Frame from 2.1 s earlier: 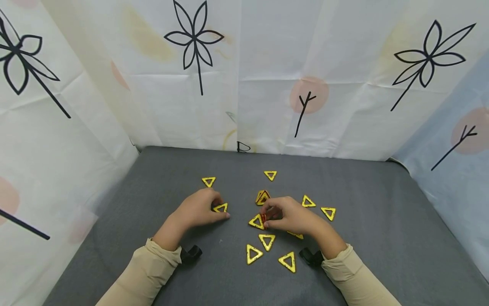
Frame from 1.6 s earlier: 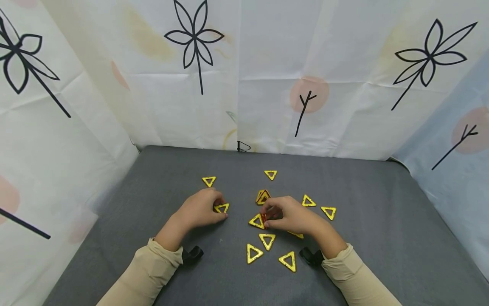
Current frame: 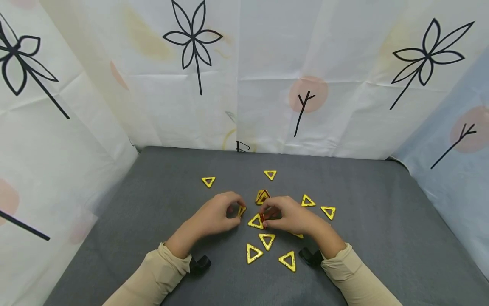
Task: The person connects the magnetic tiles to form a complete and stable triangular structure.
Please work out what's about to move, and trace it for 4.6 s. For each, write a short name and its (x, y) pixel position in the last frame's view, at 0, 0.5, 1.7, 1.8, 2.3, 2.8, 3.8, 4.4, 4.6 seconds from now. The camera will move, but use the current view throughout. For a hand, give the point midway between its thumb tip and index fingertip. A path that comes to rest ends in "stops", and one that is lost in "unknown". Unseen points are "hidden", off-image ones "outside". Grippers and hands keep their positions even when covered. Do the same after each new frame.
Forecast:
yellow triangular magnetic tile: (241, 210) (248, 215) (252, 218) stops
left hand: (242, 215) (249, 218) (251, 222) (252, 222) (251, 221) (251, 219) stops

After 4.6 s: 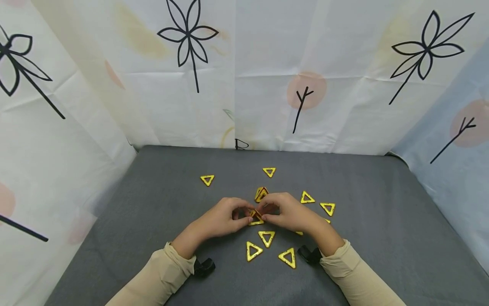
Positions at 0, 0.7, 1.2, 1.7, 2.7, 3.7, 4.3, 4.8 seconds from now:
yellow triangular magnetic tile: (267, 238) (267, 238) (267, 238) (265, 237) (267, 232) (257, 216) stops
right hand: (258, 216) (261, 224) (260, 238) (261, 242) (264, 239) (257, 217) stops

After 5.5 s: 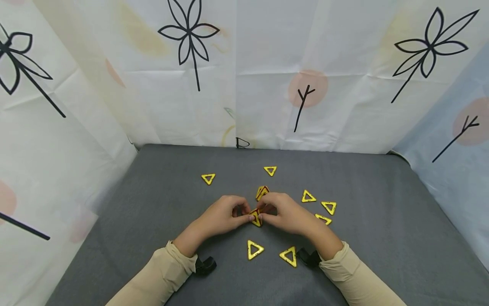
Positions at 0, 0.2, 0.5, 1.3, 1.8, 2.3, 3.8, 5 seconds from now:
yellow triangular magnetic tile: (329, 207) (329, 207) (329, 207) (329, 207) (329, 207) (332, 207) (328, 205) (311, 206)
left hand: (251, 219) (251, 219) (251, 218) (253, 214) (277, 218) (312, 224) (299, 228) (297, 227)
right hand: (256, 216) (255, 216) (256, 215) (281, 195) (322, 197) (332, 203) (330, 205) (314, 206)

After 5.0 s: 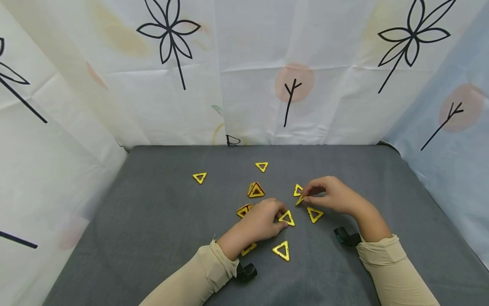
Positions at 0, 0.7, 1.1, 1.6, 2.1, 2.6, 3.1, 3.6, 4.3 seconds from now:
yellow triangular magnetic tile: (300, 201) (299, 208) (294, 213) stops
right hand: (304, 201) (297, 206) (292, 211) (292, 213) (294, 213) (294, 212) (295, 210) (306, 210) (307, 214)

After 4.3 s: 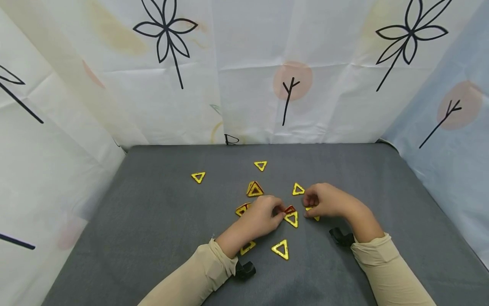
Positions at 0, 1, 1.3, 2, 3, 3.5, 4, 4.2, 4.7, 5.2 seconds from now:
yellow triangular magnetic tile: (313, 213) (303, 202) (298, 202) (291, 206) stops
right hand: (305, 213) (299, 205) (295, 204) (289, 205) (290, 209) (289, 209) (289, 209) (290, 209) (291, 208) (290, 204)

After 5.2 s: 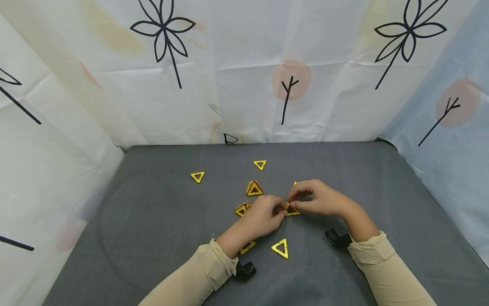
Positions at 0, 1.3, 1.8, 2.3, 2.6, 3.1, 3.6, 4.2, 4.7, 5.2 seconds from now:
yellow triangular magnetic tile: (295, 183) (301, 201) (303, 201) (301, 200) (299, 200) (293, 203) (292, 205) stops
right hand: (289, 204) (298, 202) (301, 203) (299, 203) (296, 203) (290, 205) (290, 203) (290, 204) stops

